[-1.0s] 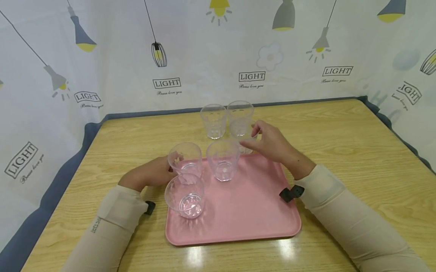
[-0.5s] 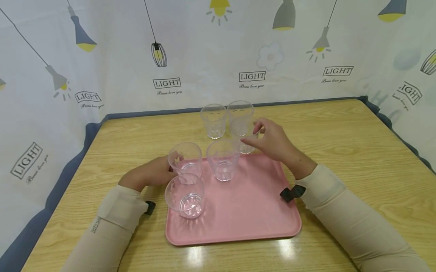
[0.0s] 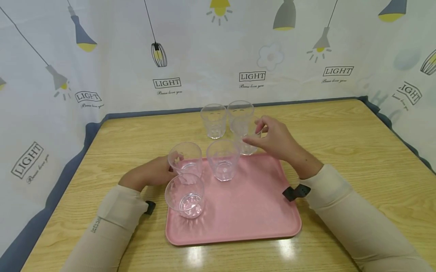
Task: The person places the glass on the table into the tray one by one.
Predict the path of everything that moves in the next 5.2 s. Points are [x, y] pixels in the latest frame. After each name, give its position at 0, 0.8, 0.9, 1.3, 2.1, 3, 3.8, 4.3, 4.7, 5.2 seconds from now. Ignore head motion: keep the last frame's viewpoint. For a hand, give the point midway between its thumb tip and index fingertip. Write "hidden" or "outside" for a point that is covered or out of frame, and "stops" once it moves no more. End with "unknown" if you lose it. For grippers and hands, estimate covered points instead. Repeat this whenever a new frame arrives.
right hand: [251, 138] [249, 142] [248, 142] [246, 139] [246, 129] [247, 134] [246, 129] [244, 129] [244, 128] [246, 125]

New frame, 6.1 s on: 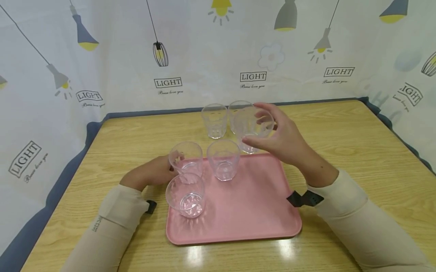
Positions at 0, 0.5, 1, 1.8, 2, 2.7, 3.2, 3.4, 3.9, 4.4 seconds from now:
clear glass tumbler: [252, 129] [244, 140] [235, 152] [233, 157] [233, 159] [233, 164] [233, 168] [232, 170] [233, 182] [234, 192]
right hand: [248, 123] [240, 134] [232, 145] [230, 152] [230, 154] [230, 160] [229, 164] [228, 166] [226, 179] [230, 190]

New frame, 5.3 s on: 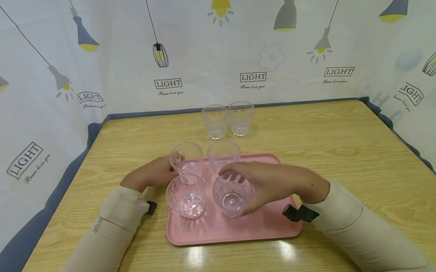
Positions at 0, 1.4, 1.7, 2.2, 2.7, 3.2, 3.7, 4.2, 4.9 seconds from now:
right hand: [228, 191] [227, 167] [231, 159] [236, 150] [238, 146] stops

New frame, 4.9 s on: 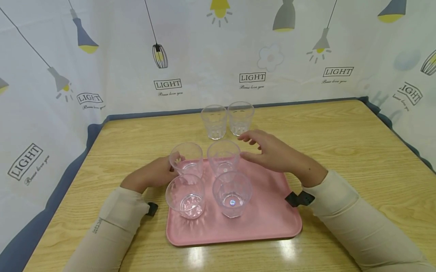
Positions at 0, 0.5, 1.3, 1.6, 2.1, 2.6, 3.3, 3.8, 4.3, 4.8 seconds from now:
right hand: [239, 146] [239, 147] [240, 147] [241, 145] [242, 143] [244, 141] [245, 136] [252, 123] [252, 111] unknown

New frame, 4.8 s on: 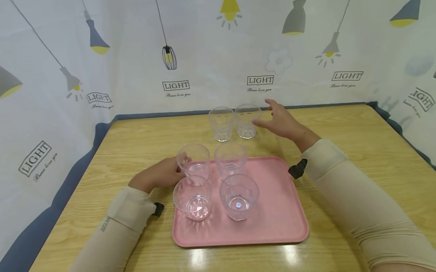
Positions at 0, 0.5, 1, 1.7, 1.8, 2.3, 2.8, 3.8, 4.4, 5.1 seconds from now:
clear glass tumbler: [248, 121] [248, 121] [248, 121] [247, 121] [247, 121] [249, 122] [251, 125] [255, 132] [257, 134] [263, 132]

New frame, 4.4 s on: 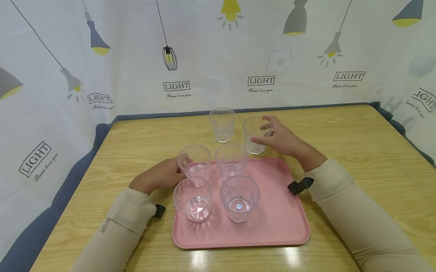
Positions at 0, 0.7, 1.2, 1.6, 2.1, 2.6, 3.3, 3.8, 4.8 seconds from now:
clear glass tumbler: [258, 135] [264, 132] [264, 136] [262, 139] [259, 145] [260, 150] [263, 152] [264, 154] [264, 157]
right hand: [255, 128] [261, 127] [261, 130] [259, 134] [257, 141] [258, 145] [258, 147] [259, 153] [260, 156]

